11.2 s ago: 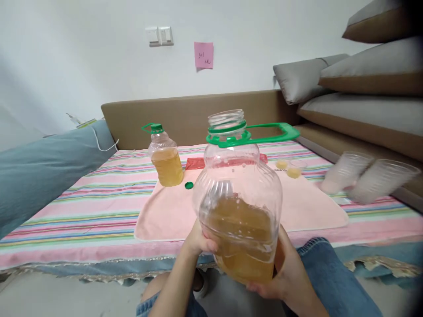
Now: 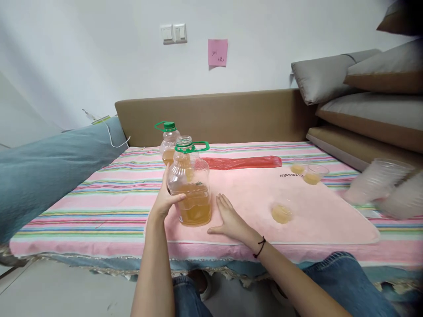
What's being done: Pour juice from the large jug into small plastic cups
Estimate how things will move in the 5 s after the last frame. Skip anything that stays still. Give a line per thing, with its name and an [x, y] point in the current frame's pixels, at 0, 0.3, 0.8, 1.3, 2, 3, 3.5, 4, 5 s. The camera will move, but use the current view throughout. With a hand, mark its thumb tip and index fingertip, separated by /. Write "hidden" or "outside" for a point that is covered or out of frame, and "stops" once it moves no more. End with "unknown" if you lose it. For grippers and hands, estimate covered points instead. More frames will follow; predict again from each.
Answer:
large uncapped juice jug with green handle: [190, 187] [191, 185] [236, 188] stops
small clear plastic cup: [282, 210] [282, 210] [286, 206] [285, 206] [301, 190] [330, 179] hidden hidden [328, 186]
left hand: [187, 194]/[173, 164] [187, 194]/[169, 165] [177, 187]/[153, 171] [269, 218]/[261, 194] [308, 197]/[294, 181] [339, 186]/[322, 173] [381, 180]/[367, 165] [386, 186]/[375, 160] [402, 178]/[399, 148]
right hand: [206, 233]/[212, 195] [274, 190]/[275, 172] [293, 221]/[292, 192] [280, 216]/[282, 201] [311, 218]/[309, 210] [312, 220]/[305, 207] [313, 220]/[305, 208] unknown

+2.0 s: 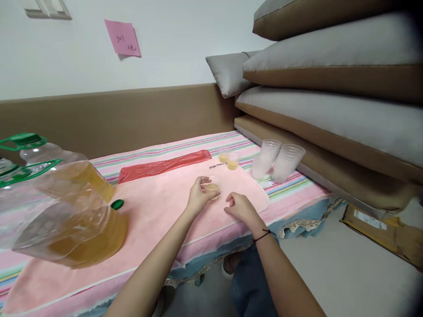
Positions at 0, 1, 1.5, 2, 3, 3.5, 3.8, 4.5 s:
small clear plastic cup: [211, 188] [240, 169] hidden hidden [242, 175] stops
small clear plastic cup: hidden hidden hidden hidden [252, 154] [221, 178] [205, 199] [203, 211]
left hand: [219, 193]/[209, 180] [247, 173]/[236, 164] [263, 165]/[256, 154] [269, 168]/[262, 148] [271, 161]/[268, 137] [226, 189]/[224, 159] [205, 209]/[208, 178] [196, 205]/[181, 167]

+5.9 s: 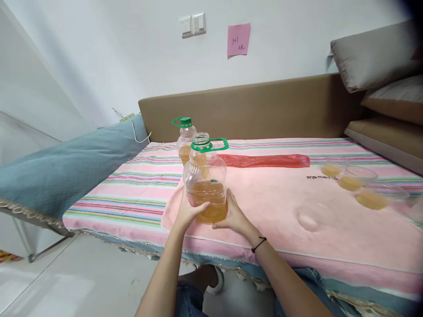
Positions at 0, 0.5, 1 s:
large uncapped juice jug with green handle: [206, 182] [206, 181] [246, 181]
left hand: [211, 201]/[195, 178] [214, 206]/[203, 186] [249, 207]/[245, 186]
right hand: [212, 227]/[219, 185] [216, 232]/[227, 188] [278, 250]/[306, 193]

